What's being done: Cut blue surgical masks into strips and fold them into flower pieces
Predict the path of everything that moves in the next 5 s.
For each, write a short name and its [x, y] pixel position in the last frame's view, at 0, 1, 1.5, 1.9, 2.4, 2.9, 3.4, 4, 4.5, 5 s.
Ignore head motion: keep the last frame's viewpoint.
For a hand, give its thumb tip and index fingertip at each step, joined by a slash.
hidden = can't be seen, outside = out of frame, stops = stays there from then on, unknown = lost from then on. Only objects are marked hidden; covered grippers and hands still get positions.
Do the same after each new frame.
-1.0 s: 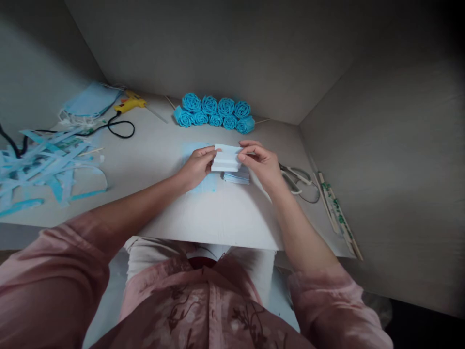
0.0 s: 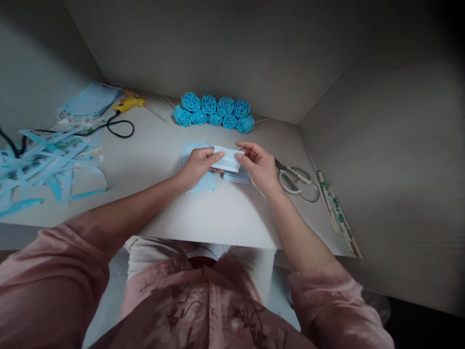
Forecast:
left hand: [228, 153]/[228, 159] [220, 144]/[221, 152] [222, 142]/[226, 158] [230, 155]/[228, 162] [222, 148]/[220, 153] [221, 150]/[222, 154] [227, 152]/[228, 157] [230, 155]/[229, 159] [233, 162]/[226, 168] [232, 159]/[222, 168]
right hand: [236, 155]/[236, 145] [261, 141]/[259, 141] [237, 155]/[234, 156] [237, 154]/[234, 156] [261, 138]/[260, 141] [236, 153]/[238, 156] [239, 149]/[239, 149] [237, 154]/[238, 158] [238, 155]/[236, 158] [245, 151]/[243, 154]

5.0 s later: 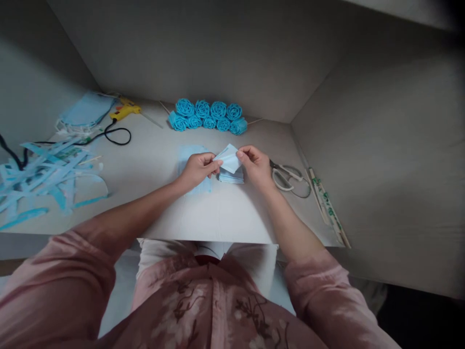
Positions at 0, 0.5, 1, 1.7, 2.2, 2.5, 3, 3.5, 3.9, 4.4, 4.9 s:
small bunch of pale blue mask squares: [229, 159] [228, 159] [223, 166] [223, 165] [219, 159] [223, 164] [225, 164] [224, 163] [224, 166] [228, 164] [252, 142]
left hand: [226, 162]/[218, 171] [223, 161]/[216, 171] [222, 158]/[216, 167] [220, 158]/[216, 164] [216, 151]/[215, 157] [218, 156]/[219, 161] [219, 154]/[222, 162] [221, 157]/[220, 164] [224, 161]/[221, 167] [222, 160]/[210, 172] [225, 176]/[231, 174]
right hand: [238, 153]/[237, 157] [237, 154]/[236, 159] [227, 160]/[228, 162] [230, 160]/[230, 155] [253, 145]/[248, 146] [229, 163]/[229, 161] [230, 160]/[232, 162] [233, 159]/[231, 148] [229, 161]/[229, 164] [234, 158]/[233, 162] [261, 140]/[260, 144]

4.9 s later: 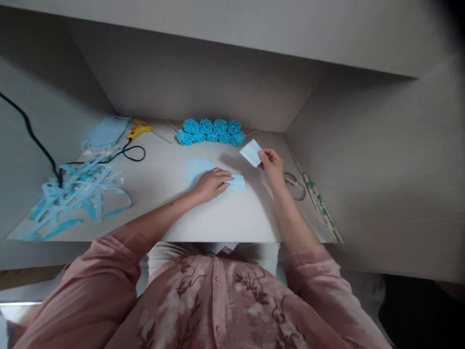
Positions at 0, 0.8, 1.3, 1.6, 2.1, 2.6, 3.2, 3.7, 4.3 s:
small bunch of pale blue mask squares: [251, 153] [235, 180] hidden hidden hidden hidden hidden hidden hidden
left hand: [230, 184]/[235, 182] [234, 205]/[234, 199] [235, 204]/[240, 194] [236, 207]/[237, 198] [229, 181]/[228, 170] [230, 184]/[230, 178] [231, 181]/[227, 181] [232, 186]/[236, 185] [235, 194]/[236, 196]
right hand: [259, 152]/[259, 155] [237, 178]/[239, 182] [238, 178]/[237, 179] [235, 181]/[230, 174] [235, 180]/[235, 178] [235, 185]/[233, 176] [238, 177]/[240, 177] [240, 181]/[240, 181] [239, 183]/[233, 178]

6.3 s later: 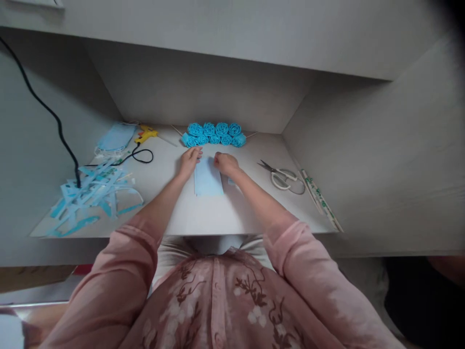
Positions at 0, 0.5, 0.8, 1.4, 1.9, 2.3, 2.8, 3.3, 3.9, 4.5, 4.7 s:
trimmed pleated blue mask sheet: [208, 176] [208, 176] [209, 173] [227, 167] [228, 173] [227, 175] [231, 162] [233, 160] [231, 183] [230, 162] [229, 162]
left hand: [198, 147]/[202, 148] [199, 147]/[203, 146] [195, 144]/[200, 141] [228, 170]/[227, 166] [227, 167]/[227, 170] [221, 162]/[218, 166] [221, 157]/[225, 162] [227, 166]/[225, 163] [229, 173]/[226, 178] [215, 154]/[212, 158] [212, 153]/[210, 158]
right hand: [216, 162]/[215, 162] [219, 164]/[219, 163] [217, 163]/[217, 164] [242, 155]/[240, 153] [233, 161]/[235, 167] [244, 158]/[247, 170] [239, 164]/[236, 168] [247, 158]/[244, 164] [242, 163]/[240, 160] [256, 151]/[253, 160] [249, 155]/[250, 165]

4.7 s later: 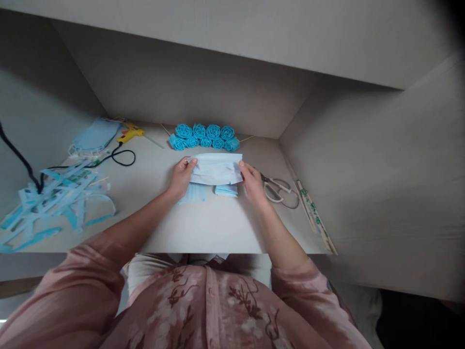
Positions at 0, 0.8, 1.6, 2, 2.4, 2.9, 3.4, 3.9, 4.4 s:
trimmed pleated blue mask sheet: [216, 170] [210, 199] [211, 189] [213, 188] [218, 190] [216, 187] [214, 176] [214, 174] [217, 173]
left hand: [197, 159]/[196, 164] [211, 182]/[218, 178] [213, 176]/[211, 177] [212, 175]/[210, 177] [213, 173]/[209, 180] [207, 166]/[208, 173] [211, 174]/[211, 173] [206, 166]/[208, 165] [214, 178]/[216, 172]
right hand: [238, 163]/[239, 174] [226, 174]/[226, 179] [225, 172]/[231, 182] [229, 170]/[228, 177] [222, 177]/[221, 178] [225, 174]/[226, 178] [230, 170]/[223, 176] [231, 168]/[231, 176] [226, 172]/[225, 169]

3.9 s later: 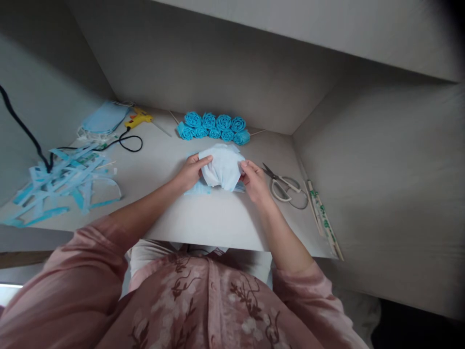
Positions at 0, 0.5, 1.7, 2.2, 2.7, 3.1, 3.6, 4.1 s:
trimmed pleated blue mask sheet: [222, 167] [225, 166] [228, 177] [229, 160] [230, 164] [230, 161] [233, 163] [225, 190]
left hand: [215, 157]/[216, 157] [222, 171]/[223, 165] [220, 186]/[222, 179] [206, 151]/[211, 153] [215, 159]/[210, 146] [209, 151]/[205, 139] [209, 150]/[213, 147] [226, 186]/[227, 183]
right hand: [240, 162]/[239, 170] [235, 166]/[233, 163] [260, 155]/[242, 163] [254, 156]/[253, 157] [255, 155]/[253, 167] [261, 155]/[263, 170] [263, 154]/[259, 165] [256, 157]/[236, 161]

